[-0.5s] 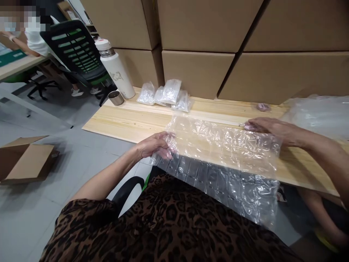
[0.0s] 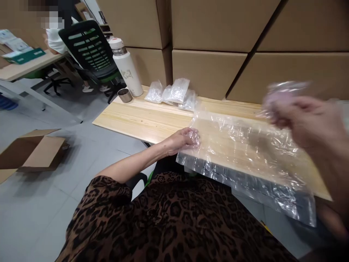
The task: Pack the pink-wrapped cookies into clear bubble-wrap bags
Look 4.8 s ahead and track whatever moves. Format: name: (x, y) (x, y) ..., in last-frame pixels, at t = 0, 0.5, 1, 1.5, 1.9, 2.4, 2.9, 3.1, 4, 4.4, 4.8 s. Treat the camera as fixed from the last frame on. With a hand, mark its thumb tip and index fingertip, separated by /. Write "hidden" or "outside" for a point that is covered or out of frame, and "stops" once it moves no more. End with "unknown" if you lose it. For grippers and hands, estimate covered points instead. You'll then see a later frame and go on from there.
clear bubble-wrap bag: (245, 159) (242, 158) (250, 156) (253, 160) (251, 160) (250, 160) (249, 153) (249, 148) (257, 155) (257, 138) (249, 138)
pink-wrapped cookie: (234, 130) (207, 131) (210, 133) (211, 133) (211, 133) (210, 133) (210, 133) hidden hidden hidden hidden
pink-wrapped cookie: (275, 109) (275, 109) (275, 109) (273, 113) (264, 110) (264, 105) (214, 133) (215, 134) (220, 139) (217, 137) (221, 138)
left hand: (194, 143)/(197, 132) (197, 122)/(208, 123) (196, 123)/(210, 124) (200, 124)/(212, 124) (200, 125)/(211, 125) (200, 124)/(211, 125) (204, 127)/(216, 126) (209, 125)/(217, 126) (226, 136)/(223, 140) (224, 132)/(219, 130) (219, 126)/(218, 130)

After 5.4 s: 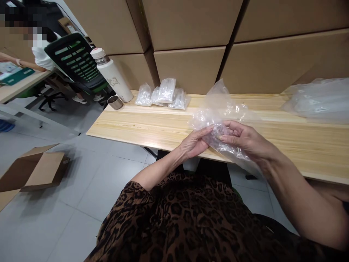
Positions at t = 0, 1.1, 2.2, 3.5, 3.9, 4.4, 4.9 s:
clear bubble-wrap bag: (225, 127) (215, 126) (201, 117) (185, 102) (207, 116) (193, 114) (156, 86)
pink-wrapped cookie: (217, 132) (205, 128) hidden hidden (208, 128) (192, 123) hidden
left hand: (217, 126)/(218, 125) (201, 120)/(201, 118) (195, 106)/(192, 107) (186, 89)/(186, 92) (208, 115)/(209, 115) (193, 110)/(189, 113) (151, 78)/(149, 81)
right hand: (216, 138)/(213, 128) (220, 144)/(219, 124) (227, 138)/(223, 131) (215, 120)/(216, 116) (214, 109)/(198, 111) (189, 114)/(188, 113) (153, 83)/(161, 78)

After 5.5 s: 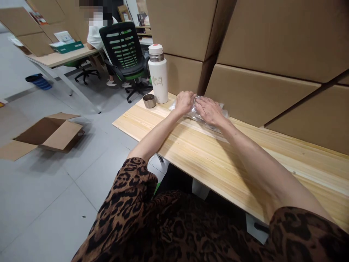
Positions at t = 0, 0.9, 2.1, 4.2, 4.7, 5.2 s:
bubble-wrapped bundle: (214, 110) (214, 110) (214, 110) (214, 110) (220, 112) (232, 106)
left hand: (195, 95)/(194, 101) (198, 105)/(199, 106) (207, 98)/(204, 88) (243, 149)/(250, 142) (220, 123)/(219, 102) (236, 111)/(208, 86)
right hand: (196, 104)/(193, 101) (205, 109)/(202, 105) unknown

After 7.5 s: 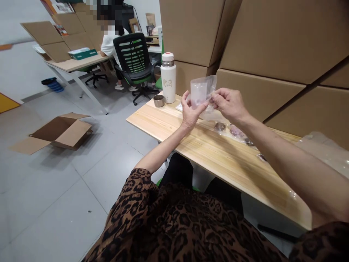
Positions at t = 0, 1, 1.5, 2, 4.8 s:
bubble-wrapped bundle: (188, 103) (188, 103) (188, 103) (188, 103) (196, 94)
stack of clear bubble-wrap bags: (327, 153) hidden hidden outside outside
left hand: (203, 99)/(188, 89) (232, 113)/(231, 111) (209, 111)/(206, 101) (204, 113)/(198, 104) (200, 100)/(187, 91)

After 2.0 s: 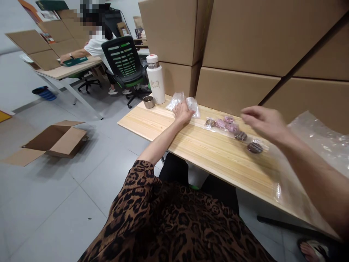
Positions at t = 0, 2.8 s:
bubble-wrapped bundle: (175, 102) (183, 93)
left hand: (193, 111)/(188, 103) (187, 99)/(175, 91)

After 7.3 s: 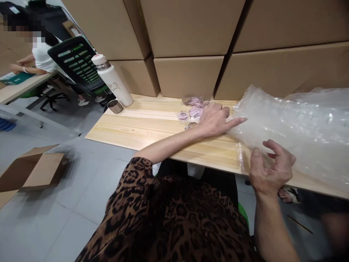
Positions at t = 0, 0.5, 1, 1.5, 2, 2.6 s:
clear bubble-wrap bag: (262, 149) (279, 147) (191, 153) (187, 157) (187, 146) (204, 146)
pink-wrapped cookie: (183, 116) (183, 116) (183, 116) (180, 115) (168, 106) (160, 139)
stack of clear bubble-wrap bags: (294, 131) (280, 126) (268, 122) stops
left hand: (244, 118)/(226, 120) (263, 112)/(247, 121) (140, 143)/(131, 147) (142, 145)/(138, 147) (147, 138)/(145, 139) (156, 134)/(172, 133)

